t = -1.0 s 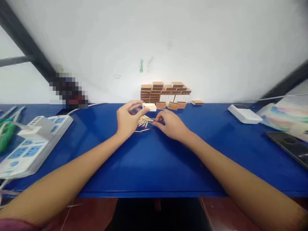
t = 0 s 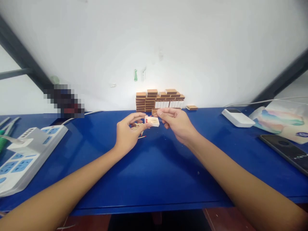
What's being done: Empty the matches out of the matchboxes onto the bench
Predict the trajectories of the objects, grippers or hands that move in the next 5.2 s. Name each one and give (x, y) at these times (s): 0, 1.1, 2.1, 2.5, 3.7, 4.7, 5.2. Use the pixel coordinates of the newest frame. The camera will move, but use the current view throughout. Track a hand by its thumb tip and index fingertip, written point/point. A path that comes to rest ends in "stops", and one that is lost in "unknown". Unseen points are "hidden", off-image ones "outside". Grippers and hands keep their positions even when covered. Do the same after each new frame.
white matchbox tray with matches: (152, 121) (152, 123) (144, 115) (144, 116) (153, 128) (150, 121) (151, 121)
red-tipped wooden match: hidden hidden (147, 128) (155, 130) hidden (161, 125) (161, 125)
left hand: (152, 122)/(146, 115) (153, 124)/(147, 118) (143, 116)/(139, 113) (143, 117)/(139, 113) (155, 128)/(149, 122) (150, 121)/(145, 117) (150, 123)/(145, 117)
right hand: (155, 111)/(157, 113) (154, 116)/(154, 118) (148, 128)/(149, 130) (158, 130)/(160, 130) (154, 123)/(156, 125) (161, 113)/(159, 115) (161, 122)/(161, 121)

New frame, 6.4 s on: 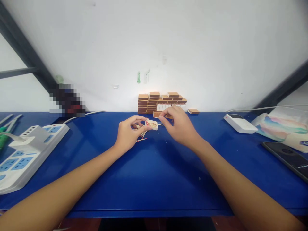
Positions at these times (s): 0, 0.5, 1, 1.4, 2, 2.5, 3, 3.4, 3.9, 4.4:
white matchbox tray with matches: (152, 124) (152, 125) (151, 124) (151, 125) (147, 118) (141, 114) (145, 116) (150, 120) (149, 119) (153, 124)
left hand: (152, 126)/(148, 120) (153, 127)/(148, 120) (154, 127)/(149, 121) (154, 128)/(149, 121) (145, 119)/(142, 115) (140, 115)/(136, 111) (144, 118)/(140, 113) (150, 122)/(145, 117) (150, 121)/(143, 115) (152, 123)/(147, 118)
right hand: (160, 118)/(161, 120) (160, 123)/(156, 121) (153, 121)/(152, 121) (153, 125)/(153, 126) (168, 112)/(169, 115) (140, 144)/(142, 146) (147, 135)/(151, 137) (158, 112)/(157, 114) (151, 119)/(152, 120) (156, 120)/(157, 122)

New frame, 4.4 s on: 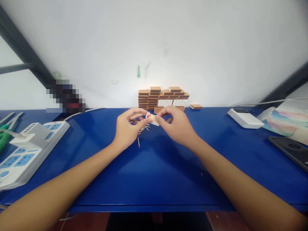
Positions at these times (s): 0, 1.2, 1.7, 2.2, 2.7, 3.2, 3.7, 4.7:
white matchbox tray with matches: (153, 119) (146, 115) (151, 118) (150, 116) (152, 122) (152, 119) (151, 118) (133, 107)
red-tipped wooden match: (139, 142) (143, 142) (153, 115) hidden hidden hidden hidden hidden
left hand: (153, 119)/(147, 114) (145, 114)/(139, 108) (151, 120)/(145, 113) (147, 116)/(143, 112) (151, 118)/(146, 115) (151, 122)/(147, 114) (150, 124)/(146, 112) (133, 112)/(129, 104)
right hand: (156, 116)/(158, 118) (144, 138)/(147, 140) (154, 116)/(156, 118) (159, 110)/(160, 114) (148, 126)/(152, 123) (149, 125)/(149, 120) (152, 124)/(151, 116) (143, 126)/(141, 124)

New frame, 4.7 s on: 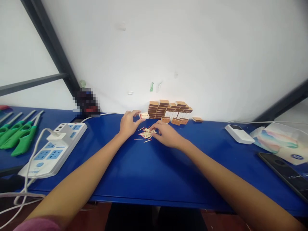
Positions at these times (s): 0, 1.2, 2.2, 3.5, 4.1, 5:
white matchbox tray with matches: (144, 116) (154, 124) (165, 132) (166, 136) (165, 131) (138, 119)
left hand: (143, 119)/(141, 112) (153, 129)/(152, 119) (164, 136)/(162, 125) (166, 141)/(165, 129) (162, 134)/(159, 122) (139, 123)/(136, 117)
right hand: (152, 133)/(150, 131) (169, 129)/(170, 132) (173, 123)/(167, 116) (164, 134)/(164, 136) (174, 127)/(171, 128) (171, 132)/(170, 134)

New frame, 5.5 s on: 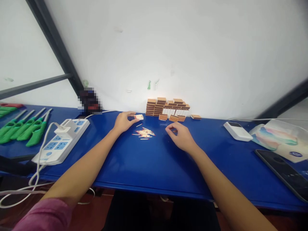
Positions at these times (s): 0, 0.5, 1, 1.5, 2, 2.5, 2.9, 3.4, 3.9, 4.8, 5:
white matchbox tray with matches: (139, 117) (134, 115) (154, 123) (159, 124) (158, 124) (149, 116) (150, 118) (152, 121) (156, 125) (159, 127) (157, 125)
red-tipped wooden match: (139, 125) (138, 125) (164, 113) (164, 121) (159, 123) hidden hidden hidden hidden hidden hidden
red-tipped wooden match: hidden hidden hidden hidden hidden hidden (150, 135) (159, 126) (164, 125) (160, 125) hidden
left hand: (139, 121)/(137, 116) (135, 117)/(132, 112) (153, 126)/(151, 118) (158, 129)/(155, 118) (159, 129)/(155, 119) (148, 118)/(144, 113) (149, 120)/(146, 114) (152, 122)/(148, 117) (155, 128)/(153, 120) (159, 131)/(156, 121) (156, 129)/(154, 121)
right hand: (167, 129)/(166, 131) (140, 127)/(139, 126) (165, 118)/(161, 115) (166, 118)/(165, 120) (161, 122)/(161, 125) (153, 134)/(151, 135) (152, 136)/(152, 136) (163, 126)/(161, 126) (164, 122)/(163, 123) (162, 122)/(160, 123) (168, 120)/(167, 121)

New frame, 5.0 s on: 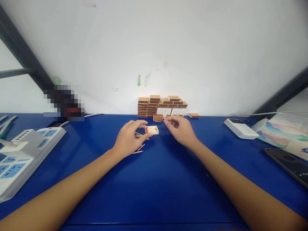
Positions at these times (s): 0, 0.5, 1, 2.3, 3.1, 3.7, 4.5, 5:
white matchbox tray with matches: (152, 130) (150, 129) (151, 131) (141, 128) (140, 124) (145, 124) (149, 124) (150, 125)
orange matchbox sleeve: (194, 116) (194, 116) (194, 116) (194, 116) (194, 116) (197, 115) (162, 120) (162, 125)
left hand: (151, 135)/(148, 125) (149, 132)/(146, 123) (149, 134)/(147, 125) (141, 129)/(139, 121) (141, 128)/(137, 122) (145, 129)/(141, 122) (150, 130)/(145, 122) (150, 131)/(146, 121)
right hand: (165, 123)/(163, 125) (161, 124)/(160, 125) (162, 122)/(162, 125) (163, 131)/(162, 132) (169, 122)/(169, 124) (193, 114)/(201, 118) (164, 117)/(165, 124) (162, 120)/(159, 120)

